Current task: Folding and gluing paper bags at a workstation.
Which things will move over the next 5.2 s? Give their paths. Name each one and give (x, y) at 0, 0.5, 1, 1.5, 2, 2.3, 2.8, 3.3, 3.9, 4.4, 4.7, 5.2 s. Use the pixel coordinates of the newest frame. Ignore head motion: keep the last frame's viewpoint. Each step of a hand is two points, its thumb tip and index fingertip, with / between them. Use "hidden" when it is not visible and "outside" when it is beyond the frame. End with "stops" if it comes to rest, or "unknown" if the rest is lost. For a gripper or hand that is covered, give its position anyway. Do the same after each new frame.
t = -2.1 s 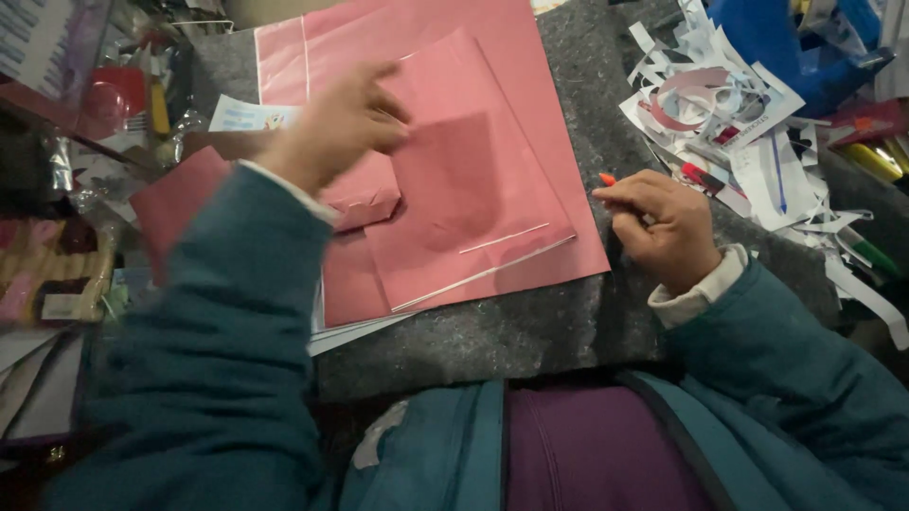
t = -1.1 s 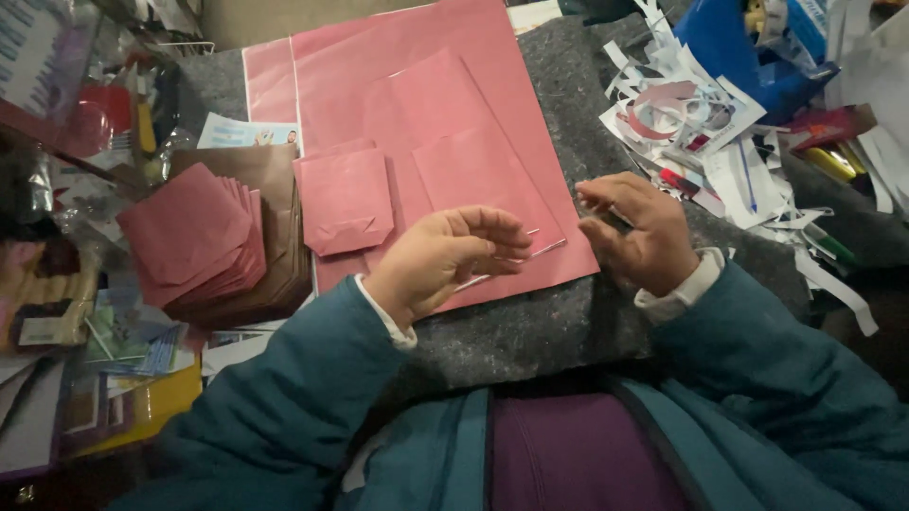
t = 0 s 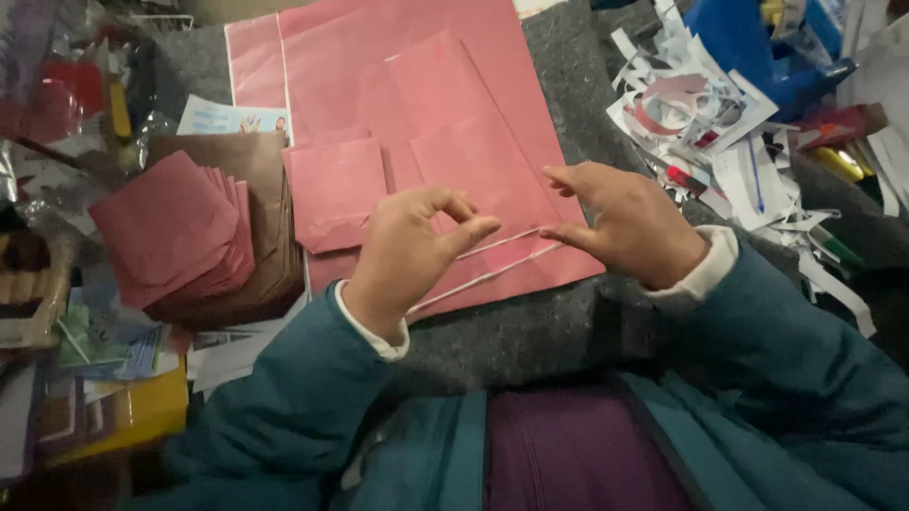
pink paper bag with white inside: (472, 177) (461, 169) (457, 143) (455, 144) (449, 137) (450, 138) (451, 137) (450, 136) (450, 141) stops
left hand: (488, 220)/(478, 220) (474, 242)/(463, 240) (454, 205)/(441, 178) (432, 184)/(414, 143) (461, 221)/(476, 172) (504, 259)/(478, 180) (510, 268)/(481, 179) (512, 268)/(482, 180) (507, 272)/(488, 185) (452, 209)/(444, 161) (445, 209)/(459, 161) (451, 214)/(458, 162)
right hand: (544, 239)/(546, 169) (527, 237)/(510, 205) (519, 190)/(507, 178) (509, 181)/(511, 140) (503, 177)/(516, 146) (501, 176)/(516, 145) (501, 172)/(515, 144) (508, 188)/(495, 170) (522, 203)/(529, 192) (537, 157)/(533, 141) (524, 187)/(502, 151) (517, 195)/(505, 178)

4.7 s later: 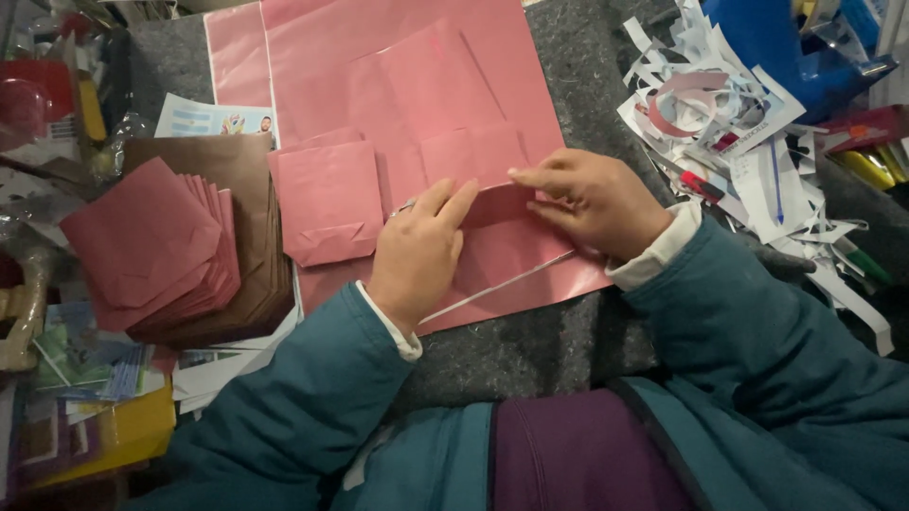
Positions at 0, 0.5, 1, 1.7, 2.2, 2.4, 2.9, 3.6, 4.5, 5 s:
left hand: (457, 230)/(471, 183) (463, 235)/(471, 185) (445, 229)/(459, 187) (483, 222)/(472, 237) (494, 234)/(485, 229) (490, 229)/(490, 225) (477, 208)/(473, 213) (430, 209)/(428, 190) (425, 253)/(431, 220) (402, 263)/(398, 198)
right hand: (536, 209)/(514, 173) (528, 218)/(517, 201) (515, 230)/(506, 217) (514, 237)/(503, 228) (510, 241)/(503, 234) (510, 245)/(502, 240) (509, 247)/(501, 236) (509, 250)/(484, 233) (502, 265)/(485, 246) (502, 261)/(481, 251)

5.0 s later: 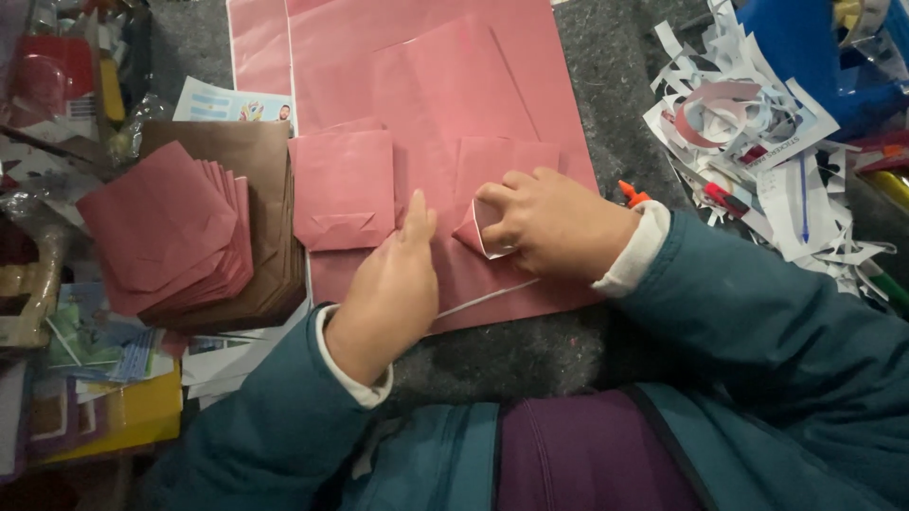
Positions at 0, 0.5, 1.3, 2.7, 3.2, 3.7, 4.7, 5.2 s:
pink paper bag with white inside: (500, 182) (501, 181) (504, 186) (499, 186) (499, 187) (498, 186) (507, 194) (515, 192)
left hand: (419, 260)/(419, 195) (435, 275)/(437, 217) (460, 289)/(468, 225) (448, 285)/(440, 212) (445, 295)/(463, 242) (450, 290)/(466, 240) (467, 275)/(478, 255) (486, 241)/(504, 207)
right hand: (519, 263)/(498, 252) (523, 267)/(496, 253) (520, 264)/(492, 222) (498, 248)/(489, 243) (497, 256)/(494, 248) (492, 257)/(490, 248) (546, 195)/(533, 179) (570, 204)/(560, 190)

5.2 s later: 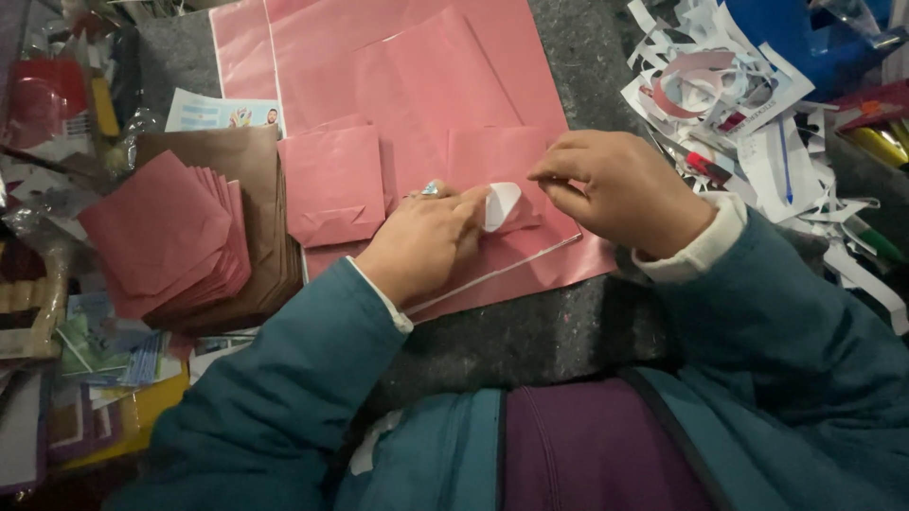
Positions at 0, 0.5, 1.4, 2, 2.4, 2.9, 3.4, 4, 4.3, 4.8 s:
pink paper bag with white inside: (496, 180) (502, 179) (515, 170) (508, 168) (502, 166) stops
left hand: (469, 231)/(486, 196) (483, 227)/(489, 201) (500, 246)/(506, 184) (492, 221)/(501, 225) (487, 229)/(494, 230) (497, 237)/(508, 232) (483, 244)/(518, 250) (481, 246)/(519, 235) (492, 239)/(522, 228) (482, 242)/(516, 231)
right hand: (550, 189)/(539, 175) (592, 216)/(584, 202) (585, 220)/(575, 203) (572, 221)/(564, 205) (571, 220)/(561, 206) (571, 223)/(558, 206) (566, 239)/(546, 215) (558, 239)/(541, 222) (556, 240)/(539, 220) (548, 209)/(525, 191)

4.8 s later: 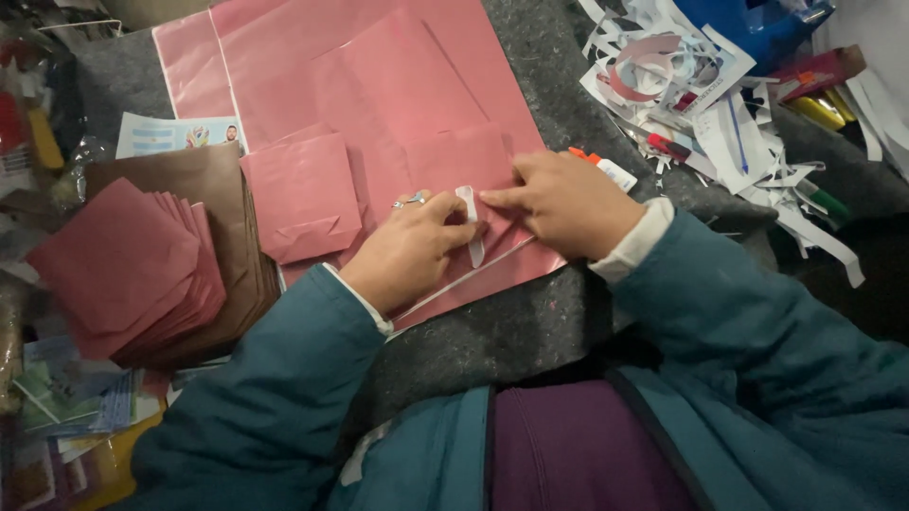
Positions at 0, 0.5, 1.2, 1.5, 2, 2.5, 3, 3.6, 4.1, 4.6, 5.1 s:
pink paper bag with white inside: (460, 179) (459, 182) (462, 183) (458, 185) (454, 195) (453, 206) (447, 206) (445, 206) (447, 205) stops
white glue bottle with orange cap: (608, 169) (608, 169) (608, 169) (608, 169) (589, 182) (504, 184) (468, 183) (462, 189) (467, 198) (470, 220) (470, 230)
left hand: (450, 250)/(482, 236) (454, 246)/(484, 235) (445, 232)/(463, 210) (441, 239)/(469, 217) (441, 268)/(442, 262) (438, 277)/(443, 267) (439, 274)/(431, 278) (433, 281)/(438, 275) (427, 281)/(445, 266) (440, 277)/(444, 268) (428, 274)/(441, 268)
right hand: (512, 213)/(489, 197) (544, 223)/(509, 213) (529, 254)/(499, 243) (530, 280)/(497, 281) (584, 202)/(589, 174) (495, 204)/(494, 182) (454, 197)/(469, 185) (448, 205)/(463, 194) (453, 212)/(479, 204) (459, 234)/(482, 222) (459, 242)/(463, 237)

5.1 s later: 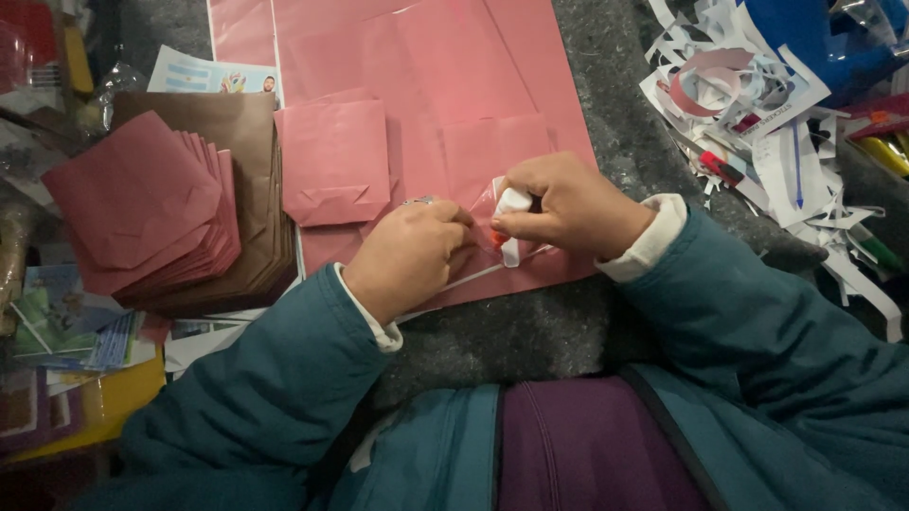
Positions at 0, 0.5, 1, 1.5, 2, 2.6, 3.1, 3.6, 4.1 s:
white glue bottle with orange cap: (511, 212) (550, 204) (546, 194) (540, 157) (544, 164) (541, 165) (543, 184) (543, 216) (549, 208)
left hand: (460, 252)/(473, 248) (479, 258)/(465, 250) (471, 255)/(464, 250) stops
right hand: (499, 223)/(502, 218) (539, 211)/(550, 207) (533, 206)/(541, 200) (525, 166)/(537, 157) (528, 174)/(539, 168) (523, 175)/(539, 170) (526, 195)/(542, 192) (529, 228)/(543, 222) (533, 219)/(547, 213)

